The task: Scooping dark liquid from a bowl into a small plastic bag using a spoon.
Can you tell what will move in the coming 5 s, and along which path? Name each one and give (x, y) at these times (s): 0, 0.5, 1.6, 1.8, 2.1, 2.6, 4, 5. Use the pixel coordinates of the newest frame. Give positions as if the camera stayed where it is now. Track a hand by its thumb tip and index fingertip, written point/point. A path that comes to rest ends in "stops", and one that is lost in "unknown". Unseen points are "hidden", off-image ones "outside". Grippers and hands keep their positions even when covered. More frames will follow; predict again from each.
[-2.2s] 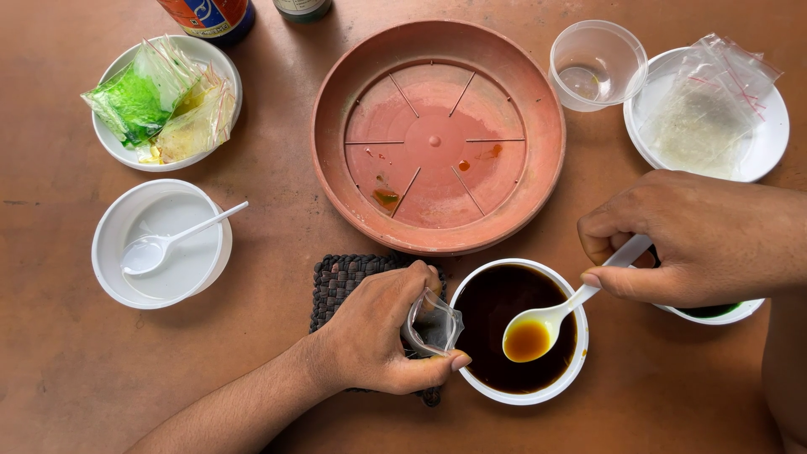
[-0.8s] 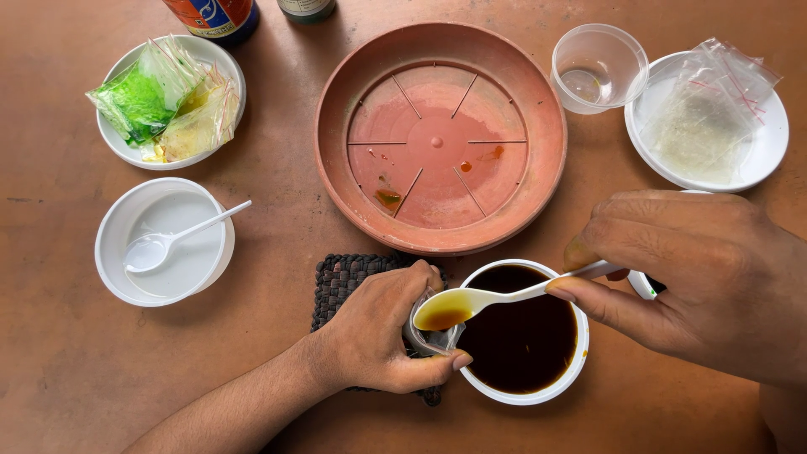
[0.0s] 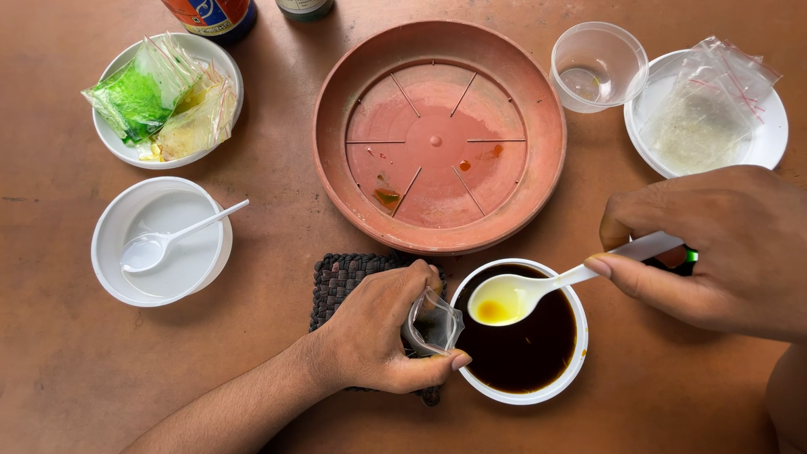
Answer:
white plastic spoon, stained yellow: (555, 282) (534, 280) (544, 329) (551, 324) (561, 316) (551, 296) (530, 292) (525, 288)
right hand: (595, 264)/(630, 267) (562, 267)/(619, 264) (556, 313)/(598, 307) (567, 306)/(612, 294) (582, 294)/(632, 284) (587, 270)/(632, 272) (577, 275)/(606, 272) (561, 273)/(600, 270)

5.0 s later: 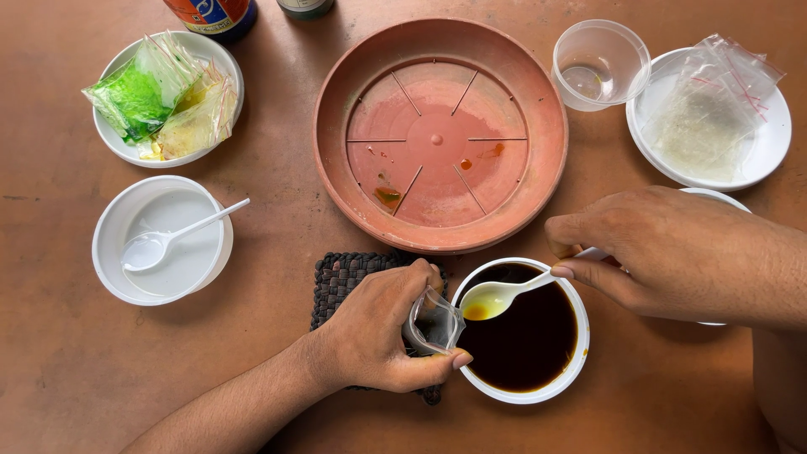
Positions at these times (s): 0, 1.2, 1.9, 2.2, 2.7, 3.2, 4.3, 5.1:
white plastic spoon, stained yellow: (527, 286) (553, 328) (567, 291) (536, 278) (516, 288) (498, 309) (535, 288) (534, 327)
right hand: (564, 271)/(603, 268) (569, 313)/(610, 307) (606, 266)/(648, 270) (585, 259)/(610, 262) (568, 281)/(582, 271) (560, 307)/(597, 299) (563, 275)/(610, 268) (550, 308)/(589, 305)

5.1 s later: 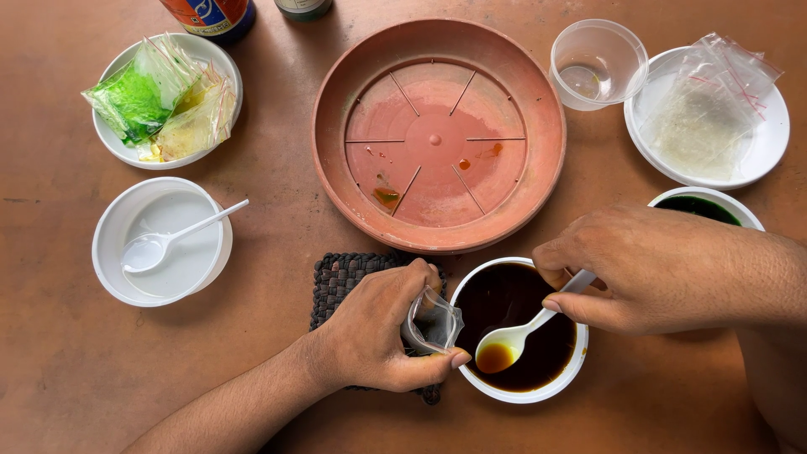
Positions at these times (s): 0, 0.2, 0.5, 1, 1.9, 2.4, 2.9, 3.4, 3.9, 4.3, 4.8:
white plastic spoon, stained yellow: (532, 325) (542, 329) (555, 333) (575, 312) (507, 287) (498, 304) (513, 284) (558, 273) (565, 296) (560, 278) (560, 291)
left hand: (464, 360)/(426, 309) (465, 357)/(425, 308) (465, 358)/(424, 310) (465, 358)/(424, 310) (466, 356)/(432, 309) (466, 355)/(430, 307) (466, 354)/(441, 301) (467, 355)/(429, 310) (466, 351)/(419, 309) stops
right hand: (549, 307)/(587, 304) (555, 311)/(590, 308) (563, 315)/(597, 310) (593, 290)/(646, 277) (557, 270)/(579, 262) (549, 298)/(575, 274) (566, 271)/(582, 260) (635, 271)/(628, 268) (619, 291)/(600, 275) (642, 249)/(602, 256) (633, 259)/(600, 271)

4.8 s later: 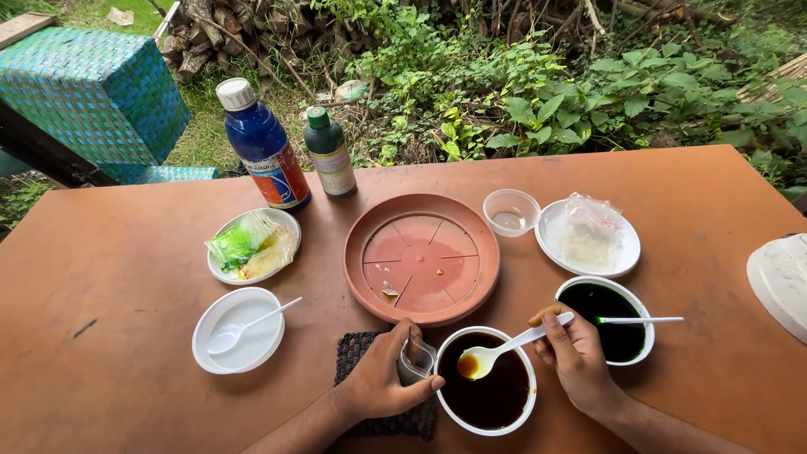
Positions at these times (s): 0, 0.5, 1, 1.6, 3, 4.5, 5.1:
white plastic spoon, stained yellow: (509, 346) (505, 353) (501, 356) (500, 350) (517, 343) (491, 400) (501, 332)
right hand: (547, 315)/(533, 329) (532, 330)/(521, 335) (526, 334)/(511, 331) (533, 326)/(518, 334) (563, 315)/(549, 319) (545, 393)/(530, 414) (526, 308)/(516, 316)

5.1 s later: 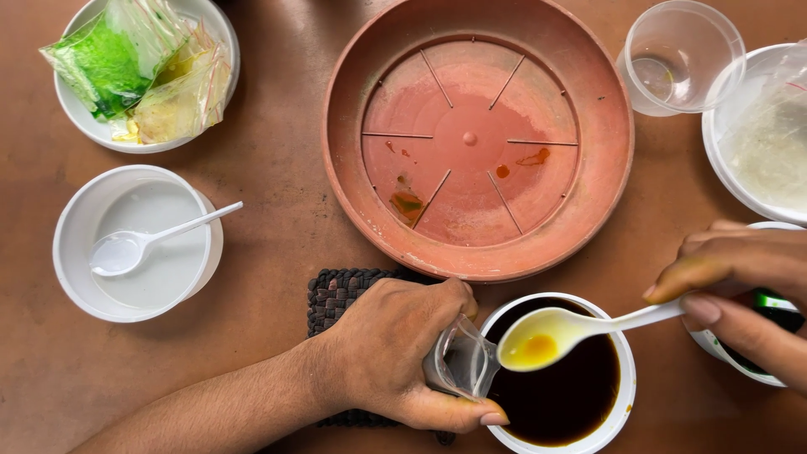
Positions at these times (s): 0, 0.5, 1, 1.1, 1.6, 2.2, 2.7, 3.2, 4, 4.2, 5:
white plastic spoon, stained yellow: (608, 325) (584, 314) (579, 323) (581, 325) (582, 340) (596, 366) (603, 370) (611, 362) (606, 340) (578, 341) (537, 353)
right hand: (683, 306)/(646, 303) (618, 304)/(631, 295) (611, 315)/(622, 302) (609, 317)/(622, 306) (605, 331)/(620, 323) (609, 353)/(632, 346) (617, 355)/(645, 348) (630, 342)/(647, 339) (670, 356)/(660, 312) (650, 362)/(627, 320) (606, 370)/(607, 340)

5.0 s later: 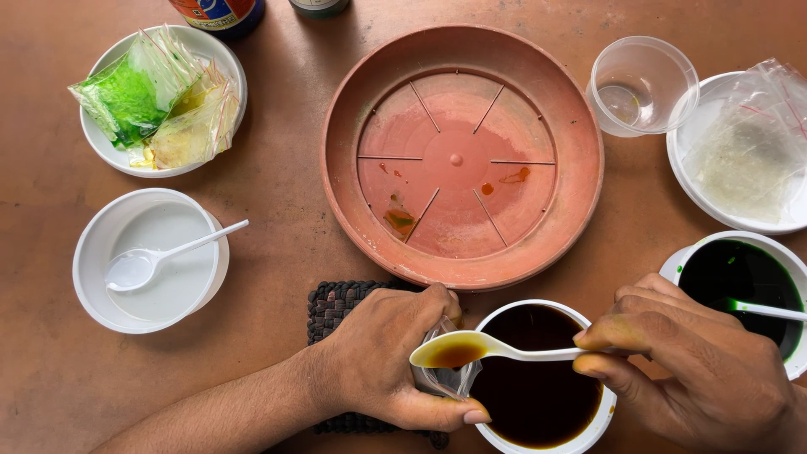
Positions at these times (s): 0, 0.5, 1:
white plastic spoon, stained yellow: (520, 356) (512, 362) (625, 359)
small clear zip bag: (448, 375) (443, 357) (430, 365)
left hand: (480, 420)/(445, 332) (478, 419)/(441, 332) (465, 427)/(429, 337)
right hand: (581, 368)/(582, 341) (584, 370)/(583, 350) (668, 358)/(676, 350)

